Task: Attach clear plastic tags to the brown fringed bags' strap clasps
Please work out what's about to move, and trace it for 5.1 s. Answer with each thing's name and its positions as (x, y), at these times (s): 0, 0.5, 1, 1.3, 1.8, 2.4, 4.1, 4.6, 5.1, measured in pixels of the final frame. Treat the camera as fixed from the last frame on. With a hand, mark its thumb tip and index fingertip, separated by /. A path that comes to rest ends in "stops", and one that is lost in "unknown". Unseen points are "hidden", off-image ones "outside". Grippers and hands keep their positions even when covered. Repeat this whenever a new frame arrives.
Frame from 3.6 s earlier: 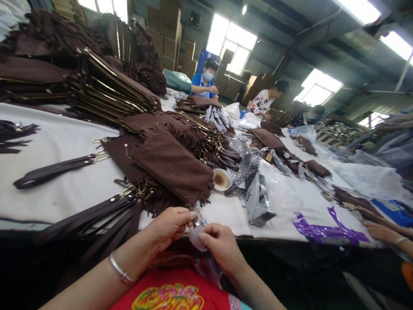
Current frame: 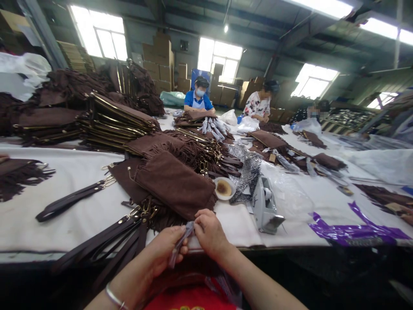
brown fringed bag: (176, 185) (175, 188) (173, 191) (171, 192) stops
clear plastic sleeve: (183, 239) (186, 232) (180, 239) (175, 243) (177, 243) (176, 242) (181, 240) stops
piece of clear tape: hidden hidden hidden hidden hidden hidden hidden (279, 214) (262, 239)
left hand: (190, 224)/(187, 237) (191, 226)/(185, 238) (183, 237)/(185, 244) (180, 242)/(185, 245) (178, 238)/(179, 252) (177, 240)/(179, 250) (180, 240)/(181, 250) unknown
right hand: (198, 225)/(195, 227) (202, 229)/(195, 223) (181, 241)/(185, 241) (180, 239)/(177, 236) (179, 243)/(181, 241) (180, 241)/(182, 243) (285, 200)/(282, 199) (284, 212)/(282, 216) (261, 236)/(266, 247)

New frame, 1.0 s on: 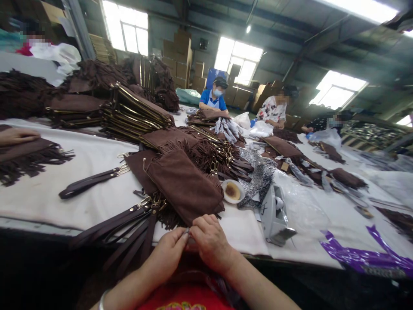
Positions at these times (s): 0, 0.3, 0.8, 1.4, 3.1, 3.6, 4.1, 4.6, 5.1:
piece of clear tape: hidden hidden hidden hidden hidden (293, 227) (271, 249) hidden hidden
left hand: (192, 234)/(193, 241) (188, 238)/(193, 241) (187, 233)/(186, 247) stops
right hand: (190, 238)/(193, 238) (189, 235)/(186, 231) (187, 239)/(189, 237) (188, 237)/(190, 239) (300, 213)/(297, 211) (299, 225)/(296, 229) (272, 246)/(275, 258) (187, 239)/(189, 252) (188, 236)/(192, 250)

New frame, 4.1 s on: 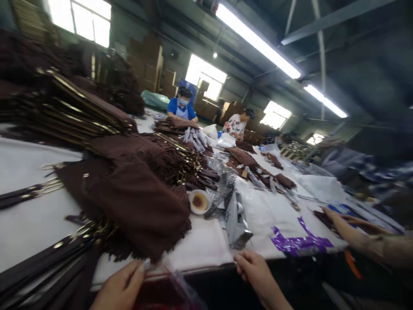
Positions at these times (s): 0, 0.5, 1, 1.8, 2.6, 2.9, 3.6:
clear plastic sleeve: (146, 265) (139, 271) (142, 270) (147, 274) (147, 285) (145, 283) (145, 281)
left hand: (144, 265)/(146, 278) (138, 278)/(140, 289) (137, 279)/(138, 282) (147, 272)/(141, 289) (148, 277)/(144, 299) (149, 283)/outside (146, 280)/(146, 293)
right hand: (234, 252)/(237, 264) (142, 271)/(144, 289) (145, 266)/(149, 284) (153, 281)/(150, 293) (154, 286)/(146, 302) (148, 282)/(145, 298) (151, 270)/(146, 271)

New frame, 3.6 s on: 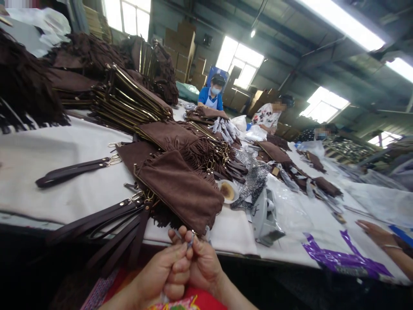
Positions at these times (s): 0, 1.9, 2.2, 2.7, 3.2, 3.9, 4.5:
brown fringed bag: (181, 189) hidden (171, 182) (171, 182) (171, 182) hidden hidden
left hand: (189, 245)/(187, 255) (276, 176)/(268, 173) unknown

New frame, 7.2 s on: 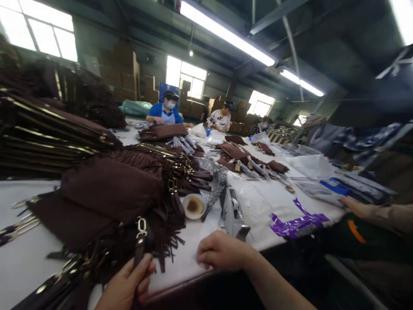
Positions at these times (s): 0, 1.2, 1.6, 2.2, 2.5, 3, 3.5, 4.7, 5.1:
brown fringed bag: (113, 189) (100, 195) (106, 192) (104, 194) (103, 198) (110, 207) (105, 211) (92, 214) (97, 212)
clear plastic sleeve: (208, 234) (163, 292) (166, 295) outside outside (170, 307) (160, 294) (137, 302) (144, 303)
left hand: (153, 253)/(155, 259) (133, 258)/(138, 260) (143, 257)/(147, 258) (142, 248)/(147, 252) (139, 227)/(142, 230) (144, 239)/(148, 240) (131, 252)/(139, 249) (137, 267)/(143, 269) (142, 244)/(149, 246)
right hand: (203, 255)/(199, 263) (161, 284)/(160, 295) (162, 285)/(157, 293) (150, 288)/(155, 295) (158, 307)/outside (152, 267)/(154, 280) (138, 248)/(138, 256) (136, 256)/(139, 253) outside

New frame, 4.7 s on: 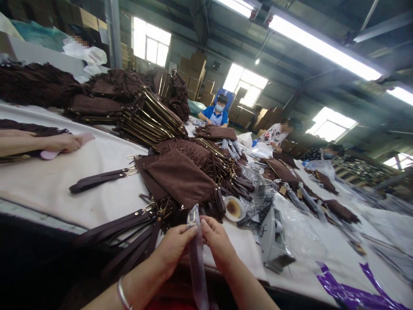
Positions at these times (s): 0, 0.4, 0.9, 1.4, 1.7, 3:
clear plastic sleeve: (197, 254) (200, 258) (205, 258) (203, 258) (200, 263) (185, 251)
left hand: (201, 229)/(201, 234) (200, 215)/(204, 219) (198, 216)/(204, 218) (187, 210)/(184, 208) (206, 240)/(203, 243) (186, 232)/(190, 236)
right hand: (201, 222)/(197, 221) (204, 272)/(196, 274) (201, 244)/(200, 253) (205, 258)/(206, 270) (198, 258)/(199, 276) (184, 264)/(181, 286)

